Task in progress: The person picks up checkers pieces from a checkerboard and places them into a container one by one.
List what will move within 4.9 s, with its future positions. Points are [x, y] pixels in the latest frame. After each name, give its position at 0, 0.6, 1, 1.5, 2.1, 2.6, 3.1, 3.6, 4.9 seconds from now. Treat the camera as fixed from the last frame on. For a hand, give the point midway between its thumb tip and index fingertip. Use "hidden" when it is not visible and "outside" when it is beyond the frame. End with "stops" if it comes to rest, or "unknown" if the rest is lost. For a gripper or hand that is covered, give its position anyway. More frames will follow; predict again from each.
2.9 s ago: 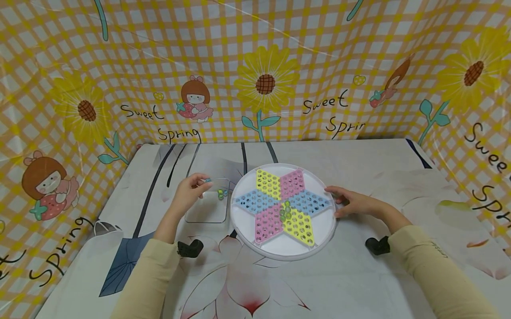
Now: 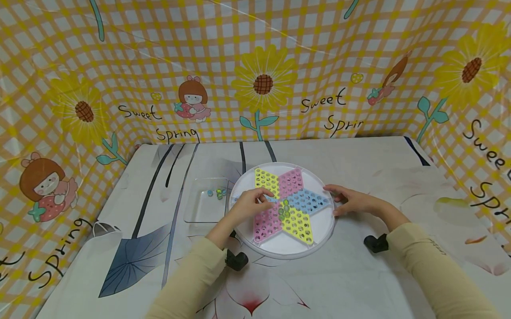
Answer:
green glass marble: [281, 212] [281, 212] [281, 212] [282, 211] [281, 212] [280, 213] [279, 214] [278, 212] [250, 192]
left hand: [286, 200] [294, 209] [294, 209] [295, 209] [293, 210] [292, 215] [291, 218] [290, 216] [264, 193]

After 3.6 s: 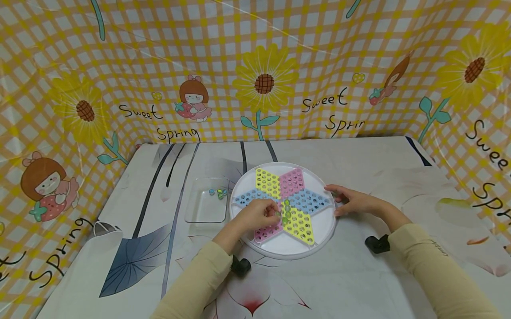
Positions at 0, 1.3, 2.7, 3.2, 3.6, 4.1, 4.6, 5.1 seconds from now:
green glass marble: [279, 213] [251, 192] [200, 188] [197, 190] [213, 201] stops
left hand: [291, 216] [265, 193] [215, 191] [212, 192] [211, 191] [222, 189] [249, 191] [274, 199]

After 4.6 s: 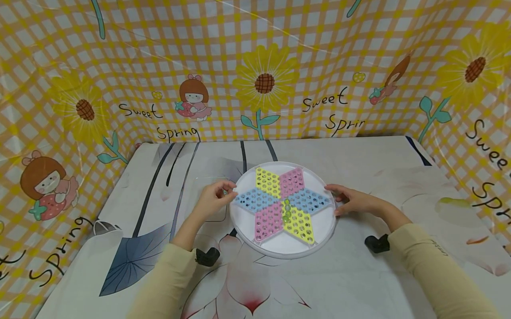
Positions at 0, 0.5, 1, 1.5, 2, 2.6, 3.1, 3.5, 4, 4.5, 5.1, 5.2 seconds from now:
green glass marble: [285, 217] [285, 217] [285, 217] [286, 217] [286, 217] [286, 217] [284, 215] [280, 206] [276, 199] [268, 191] [253, 184] [250, 184]
left hand: [249, 191] [274, 199] [293, 210] [299, 216] [299, 219] [298, 219] [297, 217] [295, 208] [291, 200] [284, 193] [269, 185] [266, 185]

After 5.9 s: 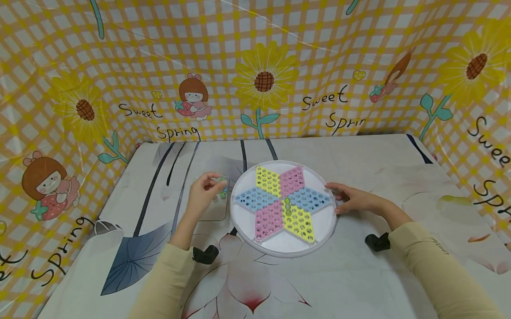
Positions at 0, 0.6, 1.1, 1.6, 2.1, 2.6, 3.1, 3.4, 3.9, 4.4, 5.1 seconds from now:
green glass marble: [221, 179] [206, 181] [200, 184] [204, 195] stops
left hand: [238, 180] [224, 182] [218, 185] [218, 184] [227, 182] [246, 180] [259, 182] [268, 185] [280, 191] [289, 196] [300, 209]

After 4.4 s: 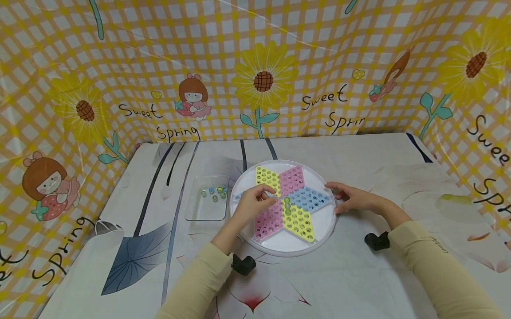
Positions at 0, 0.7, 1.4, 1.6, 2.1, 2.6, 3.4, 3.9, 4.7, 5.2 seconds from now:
yellow-green glass marble: [287, 212] [287, 212] [288, 210] [288, 211] [289, 211] [288, 210] [287, 207] [282, 195] [263, 183] [248, 178]
left hand: [289, 195] [300, 208] [301, 211] [301, 211] [302, 213] [301, 212] [300, 206] [296, 195] [278, 183] [263, 178]

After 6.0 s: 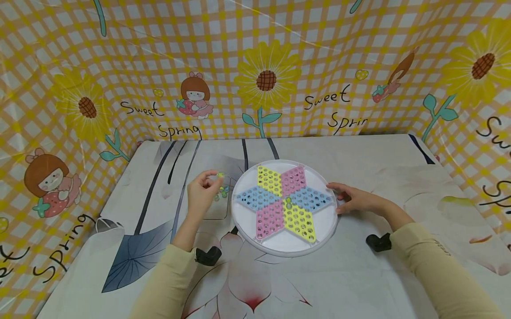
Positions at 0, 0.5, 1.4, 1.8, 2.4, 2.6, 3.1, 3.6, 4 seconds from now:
yellow-green glass marble: [220, 175] [207, 176] [200, 180] [213, 196] stops
left hand: [235, 176] [223, 176] [215, 181] [216, 180] [234, 180] [244, 180] [265, 182] [279, 186] [287, 190]

